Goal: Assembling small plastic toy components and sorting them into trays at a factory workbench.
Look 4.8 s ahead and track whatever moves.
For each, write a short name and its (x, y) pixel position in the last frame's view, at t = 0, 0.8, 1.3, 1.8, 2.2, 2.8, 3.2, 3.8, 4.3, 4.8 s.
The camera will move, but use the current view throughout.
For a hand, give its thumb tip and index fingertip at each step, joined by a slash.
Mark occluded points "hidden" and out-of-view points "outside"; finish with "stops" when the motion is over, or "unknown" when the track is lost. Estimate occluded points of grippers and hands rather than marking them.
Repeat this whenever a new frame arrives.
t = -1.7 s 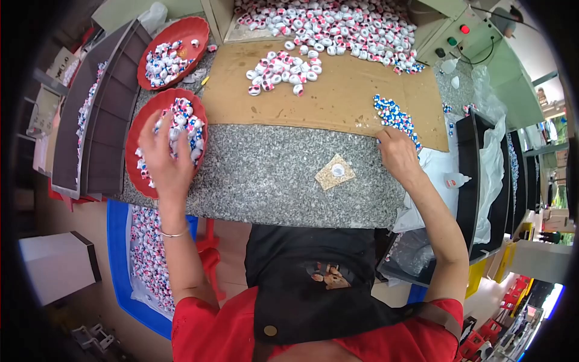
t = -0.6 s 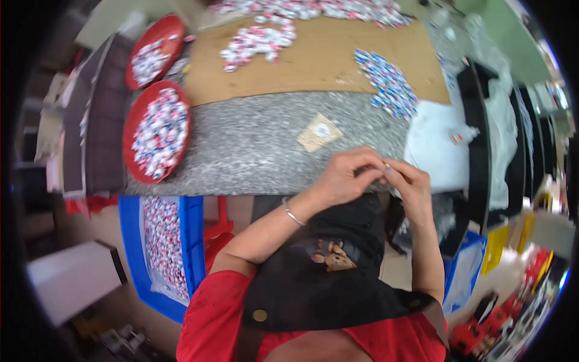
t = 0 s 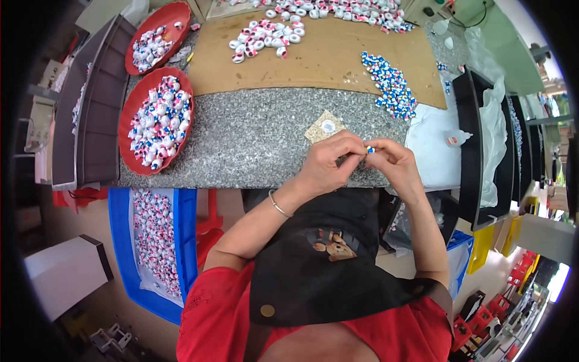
white and pink toy head: (238, 58) (235, 57) (263, 126) (270, 147) (291, 139) (319, 149) (303, 148) hidden hidden hidden
white and pink toy head: (251, 52) (251, 52) (251, 52) (251, 52) (251, 52) (251, 52) (251, 52) (251, 52) (243, 60) (266, 148)
small blue and white toy body: (370, 150) (344, 134) (329, 125) (330, 123) (331, 122) (331, 146) (312, 149) hidden hidden hidden
small blue and white toy body: hidden hidden hidden hidden hidden hidden hidden hidden (377, 136) (331, 125)
left hand: (360, 155)/(363, 153) (239, 62)/(236, 56) (268, 131)/(271, 114) (279, 156)/(280, 136) (299, 150)/(297, 132) (319, 158)/(327, 141) (302, 149)/(314, 141) (186, 91)/(181, 79) (249, 63)/(249, 52) (263, 151)/(267, 137)
right hand: (376, 145)/(367, 148) (385, 139)/(382, 132) (339, 128)/(337, 126) (332, 127)/(333, 125) (337, 121)/(337, 117) (338, 150)/(333, 144) (317, 151)/(312, 143) (385, 106)/(375, 95) (382, 139)/(383, 135) (338, 127)/(336, 122)

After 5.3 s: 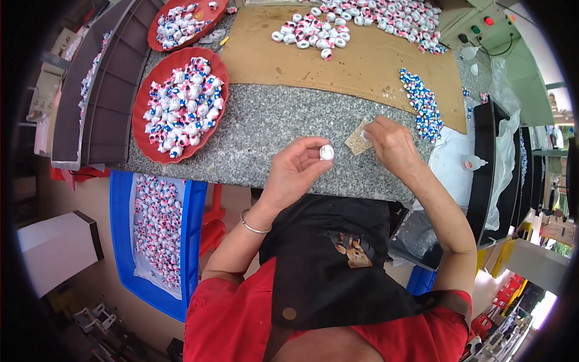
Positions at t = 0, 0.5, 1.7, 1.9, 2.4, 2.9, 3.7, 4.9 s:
white and pink toy head: (327, 153) (352, 152) (359, 161) (367, 174) (375, 180) (383, 186) (388, 185) hidden
small blue and white toy body: (370, 142) (372, 148) (368, 161) (377, 173) (385, 181) (391, 187) (394, 186) (421, 186)
left hand: (327, 166)/(328, 144) (351, 161)/(353, 144) (355, 164)/(364, 158) (365, 176)/(373, 168) (373, 184)/(381, 173) (380, 192)/(389, 181) (387, 191)/(393, 178) (290, 116)/(296, 100)
right hand: (370, 135)/(372, 133) (381, 148)/(375, 147) (374, 165)/(372, 151) (381, 158)/(382, 155) (386, 187)/(383, 175) (401, 182)/(396, 178) (397, 187)/(396, 183) (431, 186)/(421, 181)

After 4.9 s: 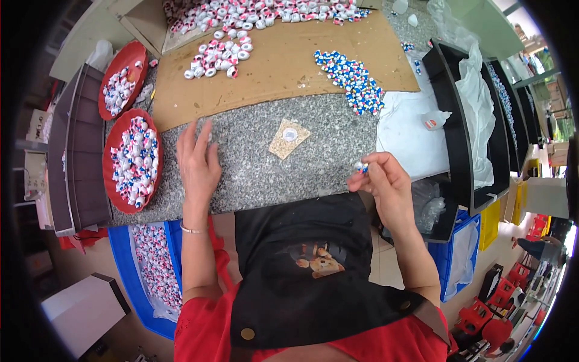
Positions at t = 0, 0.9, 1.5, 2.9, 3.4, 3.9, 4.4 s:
white and pink toy head: hidden (202, 137) (202, 137) (202, 137) (202, 137) (204, 137) (252, 164)
small blue and white toy body: (362, 167) (400, 175) (414, 179) (410, 182) (378, 148) (363, 146) (349, 144)
left hand: (213, 143)/(211, 127) (393, 184)/(398, 182) (406, 186)/(407, 181) (387, 190)/(385, 187) (307, 195)/(299, 196) (208, 143)/(205, 128) (257, 176)/(259, 153)
right hand: (374, 164)/(362, 162) (407, 178)/(402, 174) (418, 183)/(417, 180) (418, 184)/(412, 179) (385, 151)/(379, 141) (356, 145)/(358, 142) (355, 144)/(351, 139)

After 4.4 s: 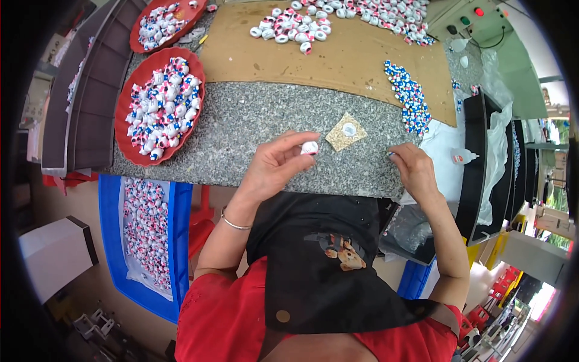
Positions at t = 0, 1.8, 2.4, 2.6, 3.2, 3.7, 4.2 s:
white and pink toy head: (309, 148) (345, 160) hidden hidden hidden hidden hidden
white and pink toy head: (306, 47) (306, 47) (306, 47) (306, 47) (332, 78) (331, 145) hidden
small blue and white toy body: (392, 155) (352, 159) hidden hidden hidden hidden hidden
small blue and white toy body: hidden hidden hidden (389, 77) (392, 134) (385, 168) (385, 164)
left hand: (309, 162)/(318, 139) (340, 160)/(351, 156) (187, 93)/(180, 69) (279, 65)/(277, 57) (332, 85)/(334, 72) (323, 151)/(332, 131) (367, 176)/(375, 162)
right hand: (397, 157)/(396, 151) (359, 162)/(353, 156) (405, 99)/(404, 94) (396, 81)/(395, 77) (397, 137)/(396, 127) (391, 174)/(383, 160) (387, 173)/(383, 159)

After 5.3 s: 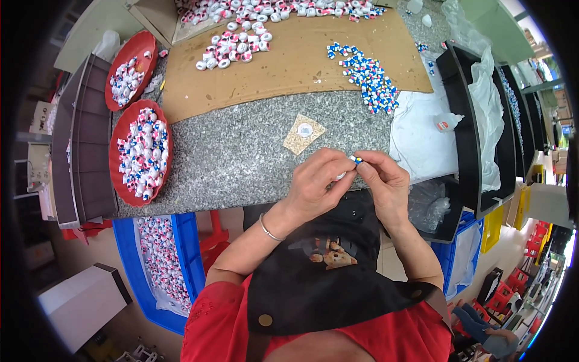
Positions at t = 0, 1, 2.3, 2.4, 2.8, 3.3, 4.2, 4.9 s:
white and pink toy head: (340, 176) (334, 170) hidden hidden (340, 186) (338, 181) (331, 179) (328, 182)
small blue and white toy body: (356, 160) (354, 163) hidden hidden (356, 179) (355, 176) (351, 176) (347, 181)
left hand: (350, 171)/(350, 167) (349, 169)/(351, 156) (348, 183)/(359, 175) (348, 182)/(358, 175) (348, 181)/(356, 174) (348, 183)/(354, 173) (345, 181)/(349, 171) (344, 184)/(350, 176)
right hand: (361, 167)/(357, 157) (361, 167)/(356, 155) (362, 182)/(360, 179) (362, 182)/(359, 177) (361, 183)/(359, 180) (359, 183)/(355, 175) (357, 183)/(361, 176) (350, 194)/(355, 184)

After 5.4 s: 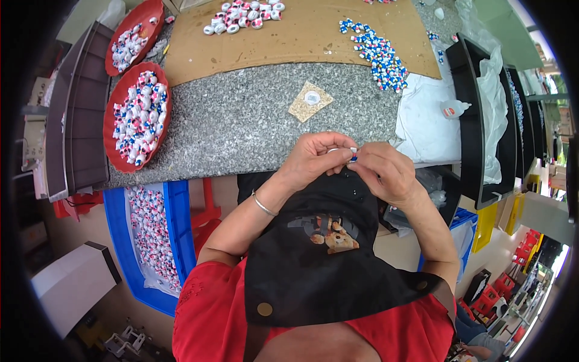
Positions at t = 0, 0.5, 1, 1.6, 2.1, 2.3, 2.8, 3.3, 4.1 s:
white and pink toy head: (334, 150) hidden hidden (352, 150) (363, 156) (367, 157) (374, 157) (345, 132) hidden
small blue and white toy body: (354, 155) (355, 151) (360, 151) (368, 153) (383, 155) (385, 155) (391, 159) (373, 124) (417, 301)
left hand: (348, 154)/(356, 151) (350, 149)/(359, 150) (353, 146)/(365, 147) (363, 153)/(371, 152) (376, 157)/(381, 153) (380, 159)/(384, 153) (385, 164)/(386, 157) (353, 135)/(357, 122) (329, 155)/(332, 153)
right hand: (356, 166)/(362, 159) (361, 175)/(364, 174) (367, 168)/(369, 167) (380, 165)/(386, 162) (384, 163)/(385, 155) (387, 162)/(389, 154) (394, 167)/(393, 160) (376, 130)/(378, 126) (415, 307)/(421, 297)

